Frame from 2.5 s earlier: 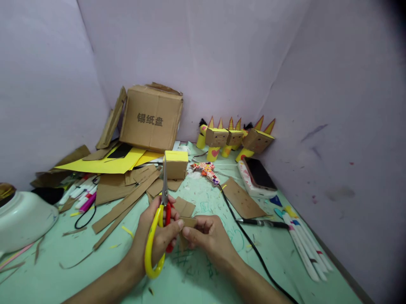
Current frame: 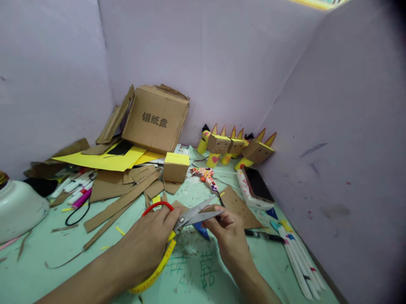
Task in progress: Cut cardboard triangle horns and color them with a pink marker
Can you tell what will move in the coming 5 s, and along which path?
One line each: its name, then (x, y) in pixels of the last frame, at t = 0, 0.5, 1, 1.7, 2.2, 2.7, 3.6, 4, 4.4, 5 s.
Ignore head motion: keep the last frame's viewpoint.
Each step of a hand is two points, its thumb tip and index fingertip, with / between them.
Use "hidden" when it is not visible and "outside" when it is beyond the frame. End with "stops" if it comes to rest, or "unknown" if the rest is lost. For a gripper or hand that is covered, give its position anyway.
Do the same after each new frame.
scissors with red and yellow handles: (174, 227) (174, 228) (173, 228) (156, 209) (145, 214) stops
small brown cardboard triangle: (210, 210) (210, 210) (208, 211) (201, 211) (185, 232) (176, 205) (186, 217) (191, 221) (188, 217) (188, 218)
blue triangle piece: (200, 229) (200, 229) (200, 229) (200, 229) (199, 227) (197, 226) (193, 233) (194, 231) (193, 222) (192, 223)
left hand: (161, 234)/(183, 210) (159, 232)/(181, 215) (158, 232)/(177, 224) (155, 212)/(160, 206) (178, 229)/(179, 224) (171, 209)/(168, 207) (182, 218)/(176, 220) (185, 224)/(180, 229) (189, 222)/(182, 225) (190, 225)/(190, 235)
right hand: (202, 216)/(200, 219) (202, 216)/(201, 221) (202, 216)/(202, 224) (198, 215)/(195, 208) (182, 241)/(188, 232) (199, 233)/(202, 225) (193, 243)/(196, 238) (192, 238)/(203, 231) (191, 222)/(194, 217) (189, 221)/(195, 222)

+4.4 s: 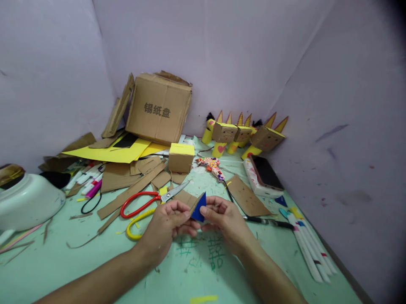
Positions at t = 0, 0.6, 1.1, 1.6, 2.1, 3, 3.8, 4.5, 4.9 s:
small brown cardboard triangle: (195, 205) (195, 205) (194, 206) (193, 204) (192, 202) (195, 211) (195, 225) (197, 218) (194, 210)
left hand: (196, 210)/(190, 213) (197, 212)/(198, 222) (196, 212)/(199, 216) (197, 215)/(196, 218) (185, 215)/(191, 209) (193, 220)/(191, 222) (196, 224)/(191, 229) (198, 219)/(189, 226) (195, 216)/(187, 223)
right hand: (198, 209)/(201, 205) (196, 209)/(202, 210) (195, 206)/(198, 207) (192, 213)/(195, 212) (193, 212)/(189, 206) (193, 214)/(193, 219) (196, 212)/(195, 222) (198, 205)/(196, 212) (195, 208)/(196, 221)

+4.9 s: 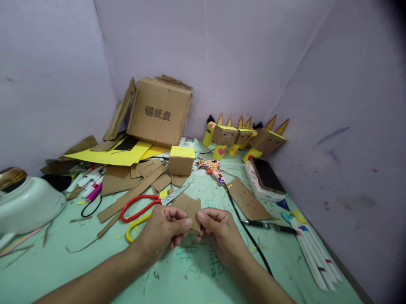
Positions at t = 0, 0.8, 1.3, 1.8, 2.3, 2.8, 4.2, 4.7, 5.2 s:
small brown cardboard triangle: (194, 215) (194, 217) (201, 216) (195, 219) (204, 216) hidden (193, 208) (194, 212) (195, 216)
blue triangle piece: hidden hidden hidden hidden hidden (188, 212) (197, 212) (196, 215) (198, 224)
left hand: (195, 221)/(187, 228) (193, 225)/(185, 232) (197, 233)/(195, 222) (195, 227)/(188, 237) (193, 222)/(196, 217) (189, 215)/(194, 212) (195, 217)/(195, 224) (192, 223)/(192, 226) (192, 228)/(195, 231)
right hand: (195, 213)/(196, 226) (195, 217)/(193, 230) (202, 210)/(202, 223) (193, 220)/(195, 234) (202, 218)/(200, 226) (195, 231)/(185, 213) (193, 213)/(193, 220) (194, 215)/(194, 220) (199, 212)/(197, 213)

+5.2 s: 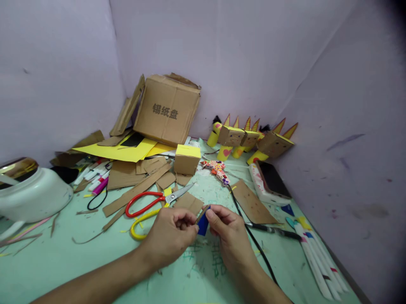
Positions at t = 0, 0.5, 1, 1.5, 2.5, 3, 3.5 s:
scissors with red and yellow handles: (157, 204) (157, 204) (157, 204) (157, 204) (170, 200) (182, 211) (186, 221)
small brown cardboard triangle: (200, 215) (201, 211) (197, 214) (202, 216) (217, 199) (227, 195) (222, 199)
blue triangle piece: (203, 223) (204, 221) (212, 217) (214, 219) (219, 224) stops
left hand: (197, 226)/(199, 229) (201, 222)/(197, 226) (196, 214)/(192, 220) (198, 215)/(196, 224) (179, 201)/(176, 196) (181, 215)/(194, 197) (180, 227)/(195, 204)
right hand: (205, 211)/(202, 212) (206, 210)/(202, 210) (212, 203)/(209, 205) (205, 210)/(204, 210) (216, 200)/(217, 199) (226, 196)/(230, 198) (223, 201)/(221, 201)

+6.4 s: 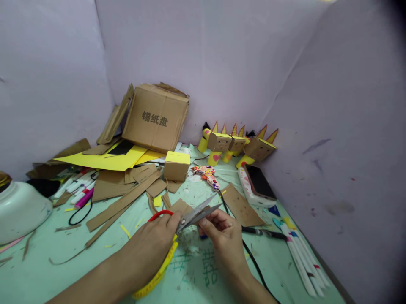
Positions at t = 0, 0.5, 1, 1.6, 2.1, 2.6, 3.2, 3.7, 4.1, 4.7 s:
scissors with red and yellow handles: hidden (176, 230) (165, 219) (150, 214) (142, 216) stops
small brown cardboard triangle: (204, 215) (203, 215) (201, 216) (198, 217) (184, 217) (183, 214) (183, 217) (184, 217) (186, 218) hidden
blue triangle piece: (203, 236) (203, 236) (203, 236) (203, 236) (203, 236) (202, 229) (193, 218) (188, 219) stops
right hand: (199, 218)/(199, 224) (200, 219)/(201, 225) (202, 216)/(202, 219) (198, 216)/(198, 218) (205, 204)/(197, 208) (198, 238)/(203, 231) (193, 215)/(197, 220) (189, 215)/(192, 222) (191, 216)/(190, 228) (189, 218)/(185, 228)

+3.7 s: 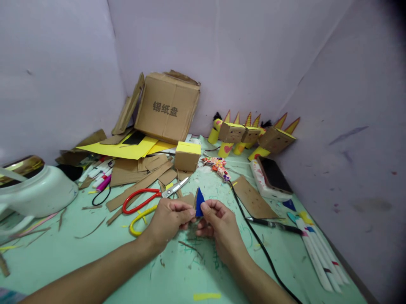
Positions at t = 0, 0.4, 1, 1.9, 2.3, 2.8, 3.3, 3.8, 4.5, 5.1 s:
blue triangle piece: (200, 203) (202, 203) (199, 203) (200, 207) (202, 208) (203, 208) (200, 210) (199, 215) (193, 213) (195, 215)
left hand: (199, 211)/(196, 222) (202, 215)/(200, 227) (202, 215)/(199, 224) (201, 215)/(197, 223) (204, 218)/(203, 225) (204, 219)/(204, 228) (204, 218)/(193, 233) (195, 216)/(197, 209) (191, 207)/(188, 208) (195, 213)/(192, 205)
right hand: (200, 202)/(203, 209) (202, 203)/(201, 214) (200, 205)/(195, 214) (203, 202)/(195, 211) (203, 205)/(196, 211) (205, 206)/(198, 213) (203, 209)/(195, 218) (199, 220)/(193, 221) (198, 216)/(194, 214) (200, 217)/(196, 219)

